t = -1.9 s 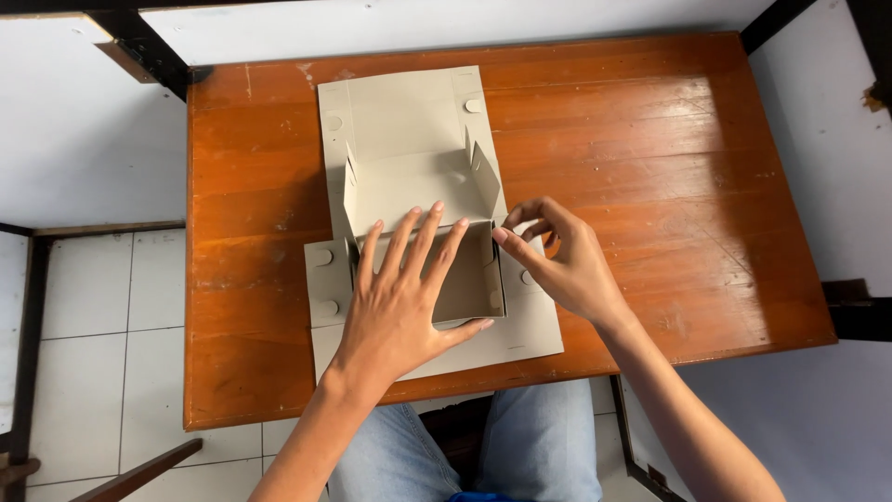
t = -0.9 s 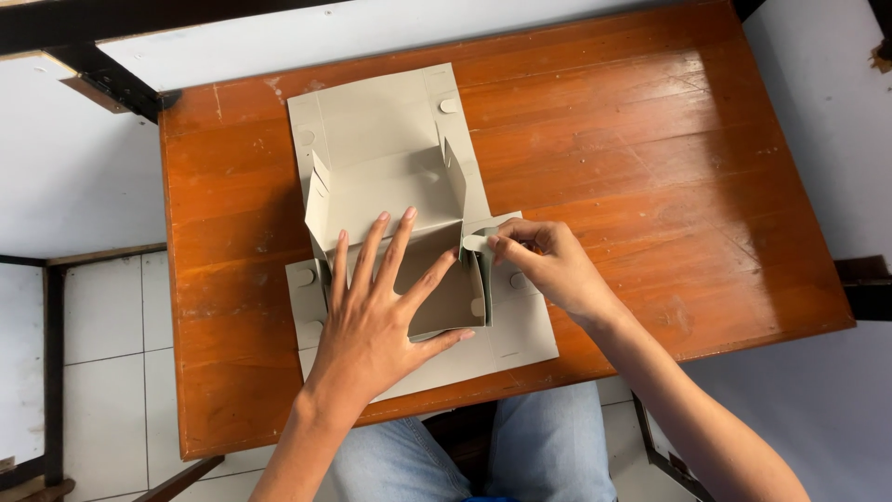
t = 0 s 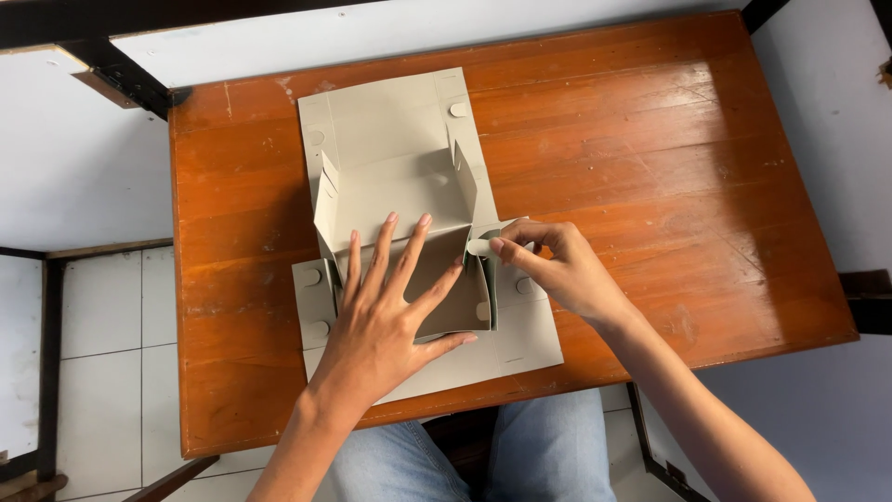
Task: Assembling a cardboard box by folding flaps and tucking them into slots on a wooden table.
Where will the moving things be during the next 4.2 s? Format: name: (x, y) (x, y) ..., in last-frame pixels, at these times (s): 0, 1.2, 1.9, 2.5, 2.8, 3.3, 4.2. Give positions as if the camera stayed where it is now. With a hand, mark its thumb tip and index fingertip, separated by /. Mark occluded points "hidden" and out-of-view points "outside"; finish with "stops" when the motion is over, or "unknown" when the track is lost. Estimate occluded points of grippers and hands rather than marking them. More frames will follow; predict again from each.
left hand: (476, 333)/(464, 259) (483, 332)/(457, 248) (480, 329)/(458, 253) (478, 331)/(470, 260) (480, 330)/(466, 257) (481, 329)/(465, 262) (466, 355)/(433, 283)
right hand: (493, 241)/(497, 268) (487, 241)/(493, 268) (474, 245)/(483, 253) (486, 268)/(485, 251) (472, 273)/(468, 254) (467, 263)/(486, 277) (481, 241)/(507, 274)

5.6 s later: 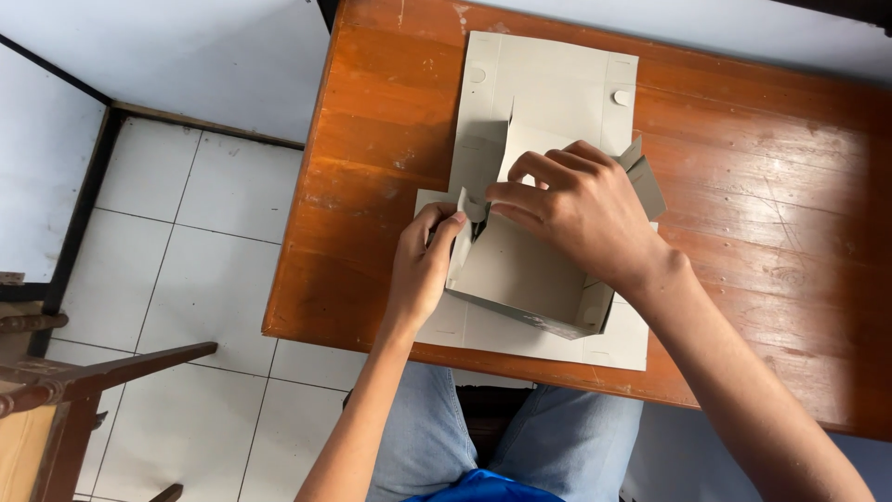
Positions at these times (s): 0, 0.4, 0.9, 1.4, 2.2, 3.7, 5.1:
green printed cardboard box with hinged lid: (546, 240) (549, 242) (551, 243) (550, 253) (553, 257) (567, 232) (596, 238)
left hand: (458, 218)/(471, 225) (471, 220)/(474, 219) (468, 221)/(472, 222) (469, 225)/(469, 227) (488, 244)/(476, 229) (491, 254)/(474, 228) (493, 265)/(494, 234)
right hand: (499, 203)/(499, 199) (500, 193)/(513, 204) (504, 193)/(517, 211) (501, 196)/(521, 214) (508, 196)/(531, 220) (509, 245)/(504, 237) (507, 244)/(494, 251)

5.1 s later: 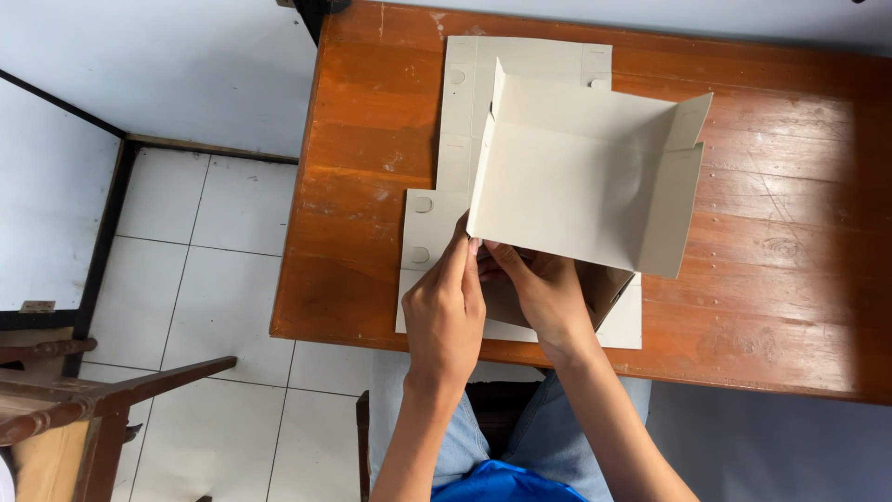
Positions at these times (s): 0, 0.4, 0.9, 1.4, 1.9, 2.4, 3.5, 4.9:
green printed cardboard box with hinged lid: (571, 216) (578, 209) (555, 216) (554, 231) (552, 246) (546, 249) (549, 245) (576, 257)
left hand: (476, 249)/(475, 221) (478, 240)/(473, 211) (462, 246)/(461, 231) (474, 260)/(481, 241) (505, 254)/(469, 232) (471, 302)/(454, 321) (484, 142)/(476, 127) (521, 152)/(522, 154)
right hand: (486, 228)/(479, 238) (486, 231)/(467, 236) (532, 309)/(525, 298) (625, 263)/(642, 309) (604, 290)/(637, 312) (607, 312)/(641, 347) (640, 137)/(623, 144) (699, 189)/(665, 183)

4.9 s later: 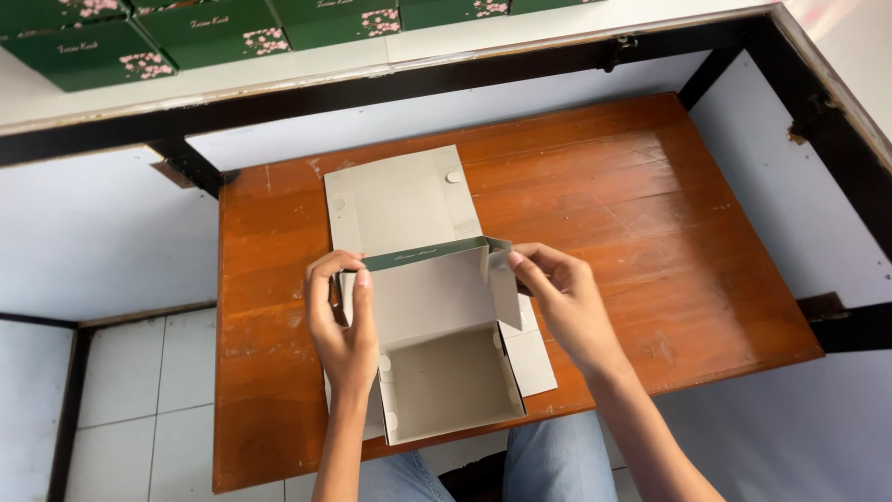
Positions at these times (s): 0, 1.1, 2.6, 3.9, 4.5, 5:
green printed cardboard box with hinged lid: (435, 337) (436, 325) (430, 327) (434, 322) (406, 334) (410, 323)
left hand: (359, 270)/(362, 271) (477, 261)/(478, 250) (495, 286)/(475, 255) (360, 312)/(352, 292) (343, 327)/(332, 314) (343, 330)/(329, 309)
right hand: (510, 253)/(490, 254) (511, 262)/(494, 253) (502, 280)/(490, 264) (504, 250)/(512, 258) (455, 314)/(451, 320) (352, 347)/(371, 306)

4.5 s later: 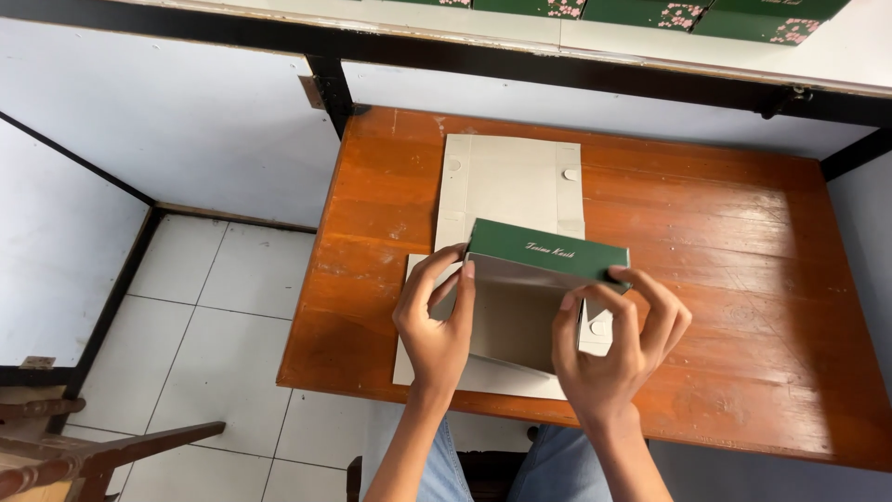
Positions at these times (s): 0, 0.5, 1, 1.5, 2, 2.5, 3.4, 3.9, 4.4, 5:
left hand: (468, 270)/(464, 254) (464, 274)/(464, 249) (458, 262)/(461, 247) (458, 265)/(458, 246) (460, 265)/(456, 258) (465, 262)/(447, 236) (460, 261)/(457, 258) (469, 251)/(471, 221) (467, 260)/(474, 215) (469, 262)/(471, 215)
right hand: (585, 292)/(581, 296) (472, 291)/(504, 259) (478, 268)/(480, 257) (482, 267)/(477, 256) (467, 268)/(468, 258) (469, 265)/(471, 260) (537, 314)/(531, 307) (627, 270)/(618, 247) (621, 266)/(604, 235) (615, 270)/(598, 237)

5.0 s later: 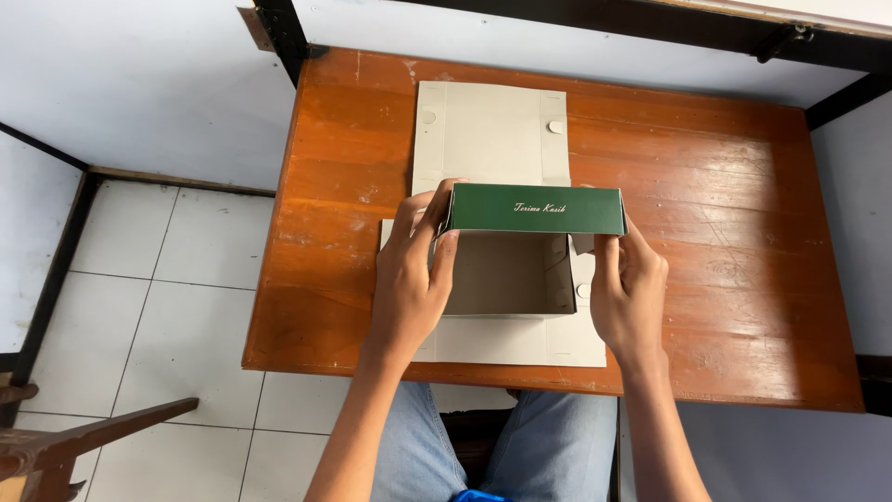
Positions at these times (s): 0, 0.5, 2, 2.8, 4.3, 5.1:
green printed cardboard box with hinged lid: (523, 248) (524, 268) (516, 261) (513, 269) outside outside
left hand: (451, 229)/(452, 175) (448, 304)/(472, 246) (431, 243)/(442, 207) (466, 281)/(443, 223) outside outside
right hand: (611, 233)/(591, 197) (583, 306)/(568, 240) (593, 215)/(569, 205) (551, 295)/(558, 236) outside outside

